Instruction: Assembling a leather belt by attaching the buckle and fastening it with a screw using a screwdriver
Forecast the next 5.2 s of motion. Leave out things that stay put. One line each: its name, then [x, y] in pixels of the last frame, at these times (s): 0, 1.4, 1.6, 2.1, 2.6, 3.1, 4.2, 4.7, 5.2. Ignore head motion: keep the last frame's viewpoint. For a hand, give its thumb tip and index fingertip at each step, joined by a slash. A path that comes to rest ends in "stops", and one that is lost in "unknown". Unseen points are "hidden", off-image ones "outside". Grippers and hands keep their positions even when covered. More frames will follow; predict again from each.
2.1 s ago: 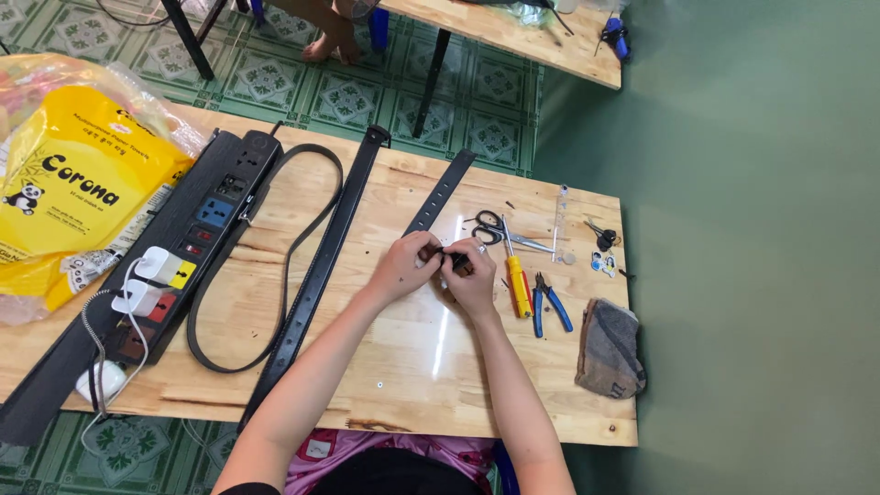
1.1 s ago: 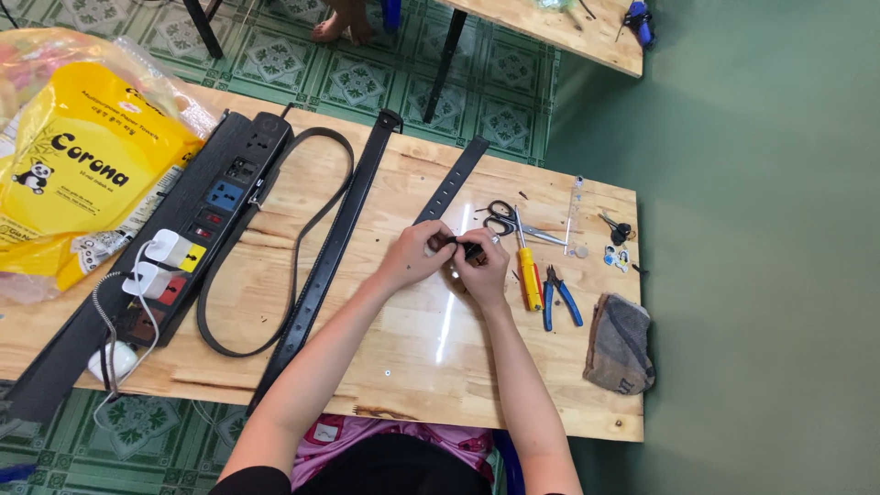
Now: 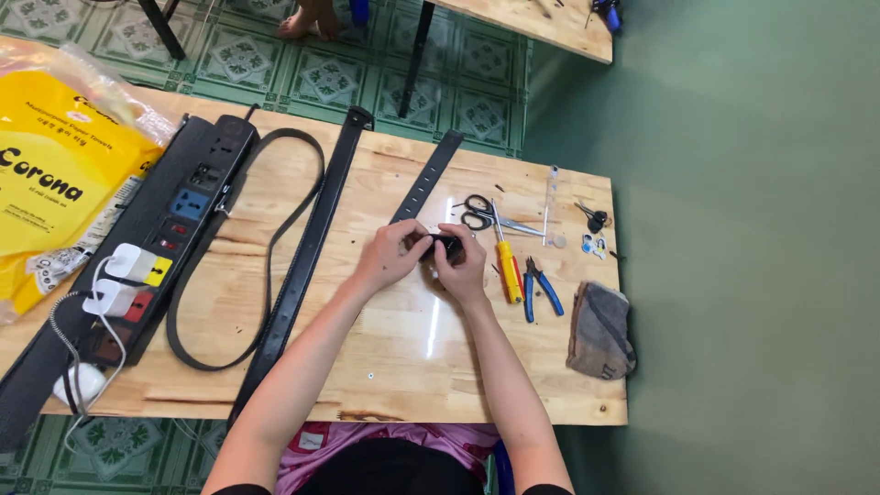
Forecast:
black leather belt strap with holes: [424, 184] [406, 212] [394, 225] [332, 349] [329, 304] [350, 341] [363, 328] [360, 333] [355, 340]
metal belt buckle with black leather tab: [448, 247] [456, 245] [457, 244] [457, 242] [455, 242] [464, 239] [466, 251] [467, 259] [468, 266]
left hand: [429, 240]/[428, 237] [390, 267]/[390, 235] [382, 280]/[375, 261] [376, 276]/[382, 235] [385, 242]/[404, 179] [414, 272]/[429, 220] [431, 257]/[439, 234] [438, 274]/[449, 252] [436, 275]/[448, 255]
right hand: [438, 240]/[440, 226] [446, 239]/[460, 215] [445, 239]/[458, 214] [446, 236]/[459, 212] [445, 236]/[459, 211] [452, 234]/[464, 209] [450, 253]/[455, 224] [443, 270]/[448, 240] [453, 269]/[450, 244]

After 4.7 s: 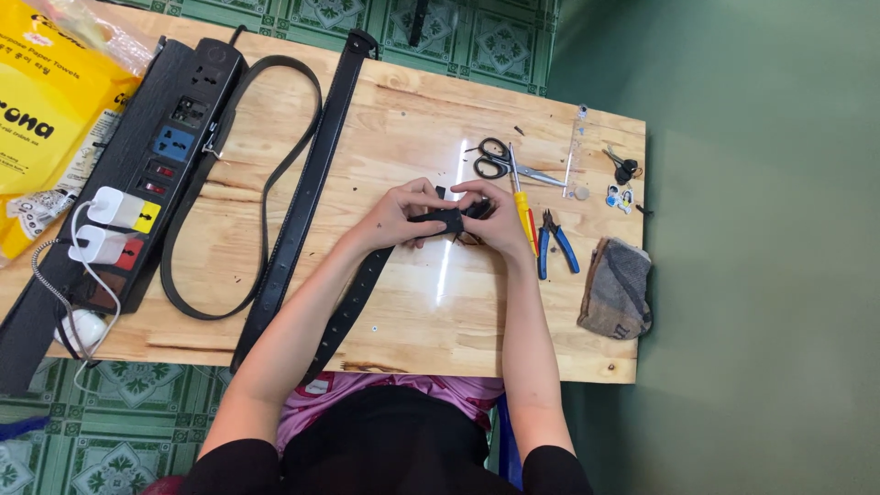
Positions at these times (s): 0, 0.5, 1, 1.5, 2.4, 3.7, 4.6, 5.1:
black leather belt strap with holes: [359, 289] [354, 295] [355, 293] [356, 291] [374, 272] [370, 280] [374, 276] [376, 274]
metal belt buckle with black leather tab: [477, 210] [477, 218] [471, 219] [466, 205] [437, 188] [437, 185] [441, 175] [440, 173]
left hand: [444, 227]/[457, 203] [443, 227]/[456, 206] [442, 225]/[455, 205] [436, 209]/[442, 192] [434, 198]/[428, 167] [432, 198]/[434, 181] [433, 204]/[420, 189] [433, 200]/[413, 185]
right hand: [451, 222]/[457, 188] [462, 221]/[458, 194] [465, 211]/[455, 192] [451, 212]/[467, 160] [446, 190]/[441, 183] [446, 192]/[445, 177] [454, 190]/[453, 178] [440, 198]/[448, 176]

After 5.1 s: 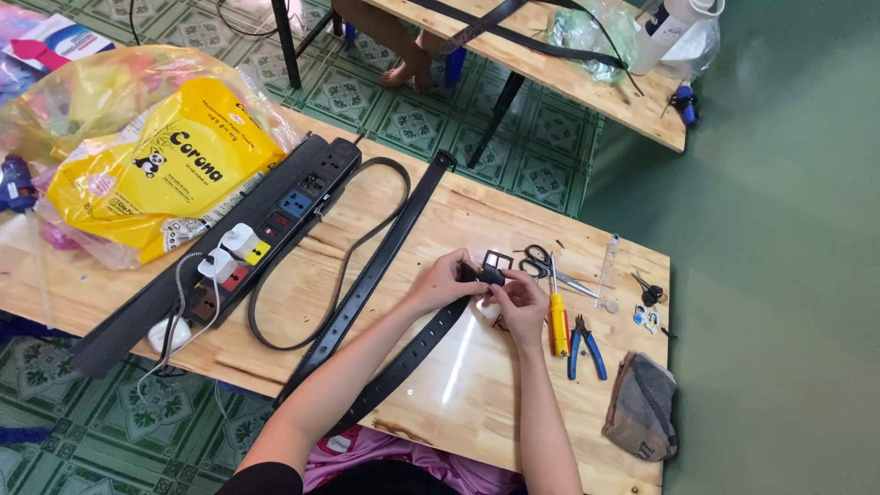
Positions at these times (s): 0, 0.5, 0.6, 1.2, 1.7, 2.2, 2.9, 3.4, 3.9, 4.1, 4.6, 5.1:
black leather belt strap with holes: [424, 342] [423, 345] [423, 344] [422, 345] [419, 348] [417, 346] [418, 345] [417, 346] [417, 346] [417, 346] [414, 352] [409, 353]
left hand: [486, 287]/[471, 272] [487, 285]/[473, 270] [487, 282]/[474, 268] [483, 286]/[473, 269] [483, 286]/[473, 269] [486, 286]/[475, 267] [480, 283]/[472, 252] [479, 287]/[473, 254] [480, 286]/[477, 257] [479, 286]/[475, 257] [481, 275]/[483, 255] [487, 292]/[487, 263]
right hand: [493, 286]/[503, 269] [493, 287]/[500, 267] [493, 286]/[501, 264] [492, 285]/[500, 267] [489, 284]/[496, 267] [493, 286]/[502, 267] [492, 285]/[503, 265] [490, 288]/[506, 258] [489, 290]/[511, 256] [490, 288]/[511, 256] [502, 281]/[526, 256] [503, 282]/[526, 258]

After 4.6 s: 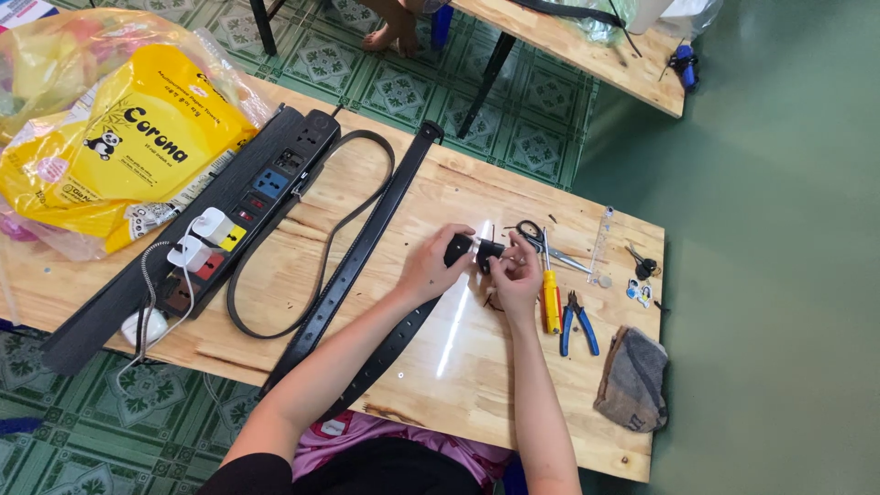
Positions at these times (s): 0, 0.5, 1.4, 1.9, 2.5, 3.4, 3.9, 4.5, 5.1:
black leather belt strap with holes: [400, 336] [395, 337] [407, 319] stops
metal belt buckle with black leather tab: [490, 250] [489, 249] [462, 226] [465, 232] [471, 240] [476, 236] [473, 233] [469, 225] [469, 225]
left hand: [468, 255]/[470, 233] [474, 272]/[475, 242] [463, 238]/[462, 214] [467, 243]/[463, 219] [470, 249]/[469, 226] [474, 260]/[473, 234] [475, 255]/[473, 225] [473, 249]/[467, 231] [472, 248]/[470, 231]
right hand: [491, 259]/[515, 233] [491, 261]/[515, 235] [489, 257]/[491, 251] [480, 258]/[486, 247] [478, 261]/[475, 263] [480, 255]/[482, 253] [477, 257]/[490, 250] [473, 261]/[492, 245] [474, 260]/[487, 243]

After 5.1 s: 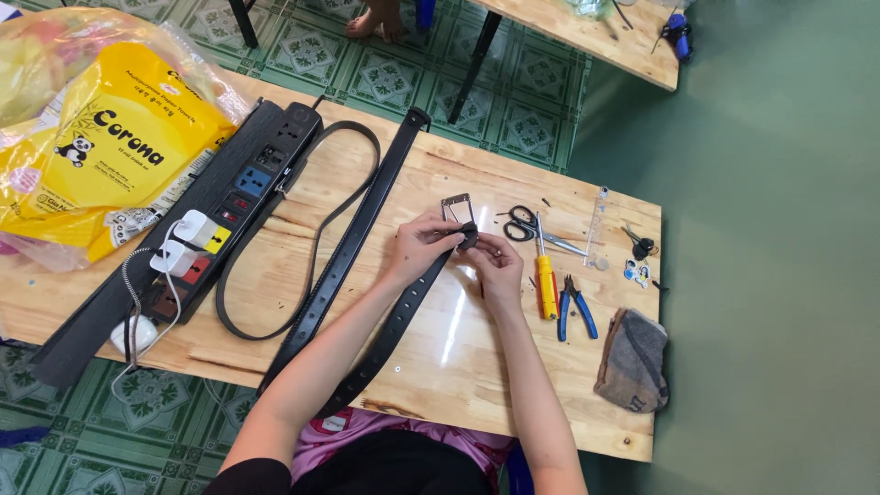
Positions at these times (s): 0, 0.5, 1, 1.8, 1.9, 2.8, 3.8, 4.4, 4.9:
metal belt buckle with black leather tab: [459, 214] [458, 219] [459, 223] [463, 226] [462, 221] [467, 227] [468, 237] [469, 234] [496, 224]
left hand: [463, 238]/[460, 221] [470, 251]/[466, 231] [468, 246]/[471, 242] [467, 241]/[470, 241] [466, 239]/[469, 238] [465, 241]/[463, 241] [467, 237]/[460, 238] [453, 226]/[452, 229] [461, 257]/[462, 239]
right hand: [466, 250]/[478, 232] [474, 247]/[484, 234] [470, 251]/[482, 235] [471, 252]/[483, 237] [469, 253]/[482, 234] [467, 255]/[472, 238] [465, 259]/[472, 232] [466, 253]/[469, 238] [485, 240]/[485, 230]

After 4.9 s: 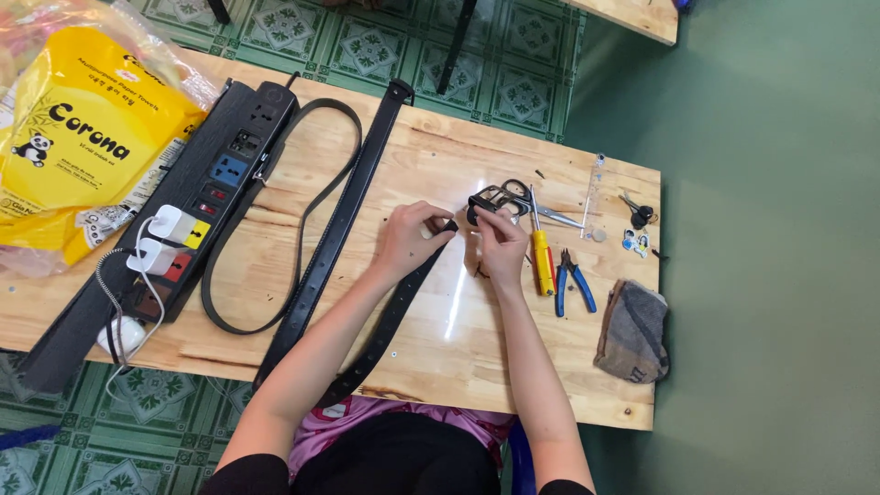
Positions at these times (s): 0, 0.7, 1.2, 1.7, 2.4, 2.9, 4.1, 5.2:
metal belt buckle with black leather tab: [487, 201] [474, 209] [467, 207] [465, 206] [460, 211] [460, 208] [457, 203] [469, 207]
small black belt keeper loop: [473, 214] hidden hidden hidden hidden [456, 217] [454, 215] [464, 218]
right hand: [476, 218]/[475, 207] [468, 225]/[466, 212] [464, 224]/[469, 207] [460, 228]/[463, 208] [461, 232]/[468, 205] [458, 228]/[473, 217] [456, 229]/[457, 224] [474, 223]/[488, 217]

